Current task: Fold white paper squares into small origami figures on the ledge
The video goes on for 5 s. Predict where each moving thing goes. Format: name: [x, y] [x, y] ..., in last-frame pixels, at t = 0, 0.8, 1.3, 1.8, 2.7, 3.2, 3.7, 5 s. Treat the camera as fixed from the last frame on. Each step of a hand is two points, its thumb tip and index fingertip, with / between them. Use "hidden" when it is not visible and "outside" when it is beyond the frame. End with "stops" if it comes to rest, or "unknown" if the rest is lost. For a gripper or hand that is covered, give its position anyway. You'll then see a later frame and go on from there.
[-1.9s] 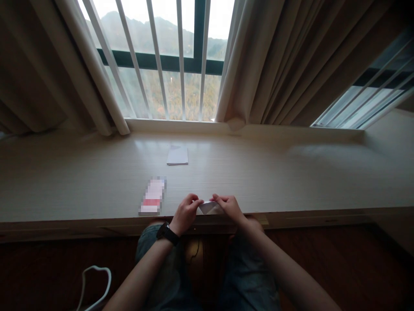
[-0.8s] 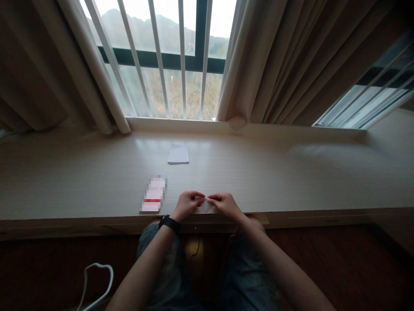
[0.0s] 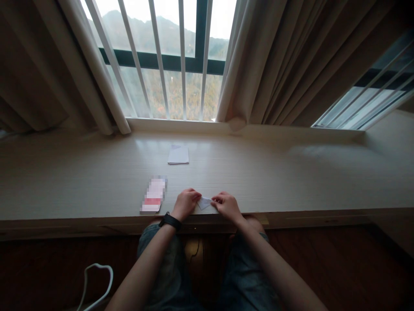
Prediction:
folded white origami paper: [204, 203] [205, 205] [203, 203] [206, 202] [205, 203] [206, 203] [207, 206] [212, 199]
left hand: [199, 196]/[202, 197] [200, 207]/[206, 199] [199, 207]/[206, 198] [199, 206]/[203, 196] [197, 206]/[202, 196] [197, 206]/[202, 197] [194, 209]/[199, 200] [208, 203]/[209, 196]
right hand: [212, 201]/[211, 201] [212, 208]/[205, 201] [211, 209]/[204, 202] [217, 212]/[212, 200] [216, 211]/[212, 200] [218, 212]/[214, 201] [223, 215]/[220, 204] [214, 199]/[213, 194]

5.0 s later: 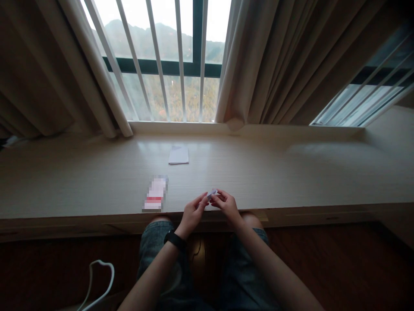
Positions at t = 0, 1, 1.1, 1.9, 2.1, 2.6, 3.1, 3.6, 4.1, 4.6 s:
folded white origami paper: [211, 195] [206, 198] [206, 195] [200, 198] [201, 194] [206, 190] [209, 191] [210, 193] [205, 191] [204, 193]
left hand: [207, 199]/[209, 193] [203, 200]/[203, 198] [202, 199]/[201, 197] [200, 199]/[196, 197] [199, 199]/[196, 193] [205, 187]/[207, 189] [209, 186]/[209, 190] [207, 188]/[206, 195] [203, 189]/[202, 194] [203, 192]/[202, 193]
right hand: [213, 196]/[212, 192] [206, 200]/[208, 199] [206, 198]/[208, 196] [203, 199]/[202, 197] [202, 197]/[201, 195] [209, 190]/[206, 194] [212, 188]/[209, 193] [212, 190]/[210, 194] [209, 188]/[210, 192] [209, 191]/[209, 192]

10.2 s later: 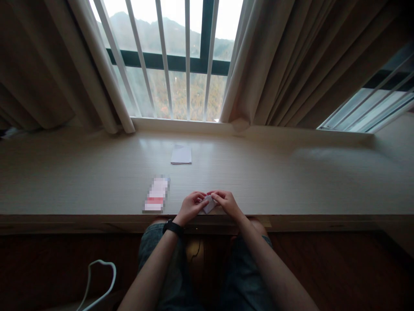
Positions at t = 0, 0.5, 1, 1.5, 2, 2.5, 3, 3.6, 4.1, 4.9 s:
left hand: [210, 201]/[207, 202] [208, 201]/[206, 200] [208, 199]/[206, 195] [203, 195]/[204, 194] [206, 197]/[207, 198] [208, 197]/[208, 194] [207, 199]/[207, 193] [207, 202]/[206, 200] [209, 203]/[209, 201] [206, 200]/[206, 193]
right hand: [212, 194]/[209, 197] [209, 196]/[209, 198] [213, 193]/[211, 194] [208, 203]/[204, 202] [214, 200]/[210, 197] [210, 193]/[209, 194] [209, 196]/[206, 196] [208, 203]/[209, 194] [208, 202]/[210, 195] [209, 196]/[208, 196]

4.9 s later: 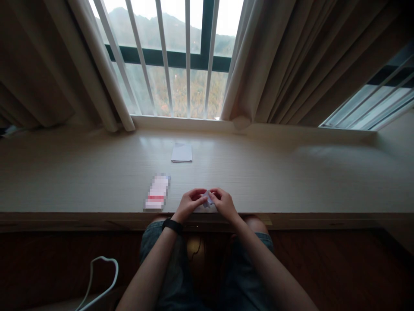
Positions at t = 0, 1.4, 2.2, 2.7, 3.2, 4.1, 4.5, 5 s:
left hand: [207, 198]/[206, 191] [207, 197]/[205, 196] [206, 202]/[210, 198] [206, 211]/[210, 201] [206, 209]/[210, 201] [206, 212]/[209, 198] [207, 216]/[209, 200] [206, 220]/[210, 204]
right hand: [210, 194]/[209, 194] [208, 195]/[209, 196] [210, 205]/[206, 196] [213, 214]/[209, 199] [213, 216]/[207, 200] [215, 216]/[206, 201] [215, 218]/[206, 203] [219, 220]/[207, 204]

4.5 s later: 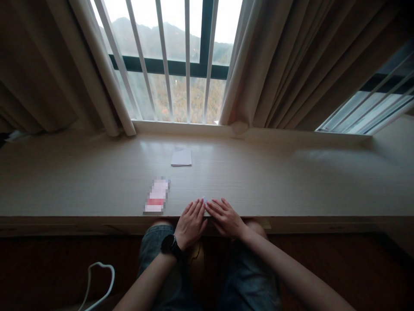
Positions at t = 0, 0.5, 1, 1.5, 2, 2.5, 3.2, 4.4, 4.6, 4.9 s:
left hand: [206, 221]/[208, 204] [205, 224]/[209, 208] [203, 220]/[208, 211] [203, 219]/[206, 212] [209, 209]/[202, 199] [201, 208]/[203, 200] [203, 212]/[208, 202] [206, 205]/[203, 196] [207, 205]/[200, 193] [204, 203]/[202, 196]
right hand: [215, 222]/[205, 208] [218, 224]/[207, 209] [218, 223]/[209, 208] [214, 208]/[211, 204] [213, 211]/[207, 208] [214, 210]/[210, 204] [216, 211]/[210, 203] [211, 203]/[209, 193] [209, 206]/[207, 193] [212, 208]/[204, 201]

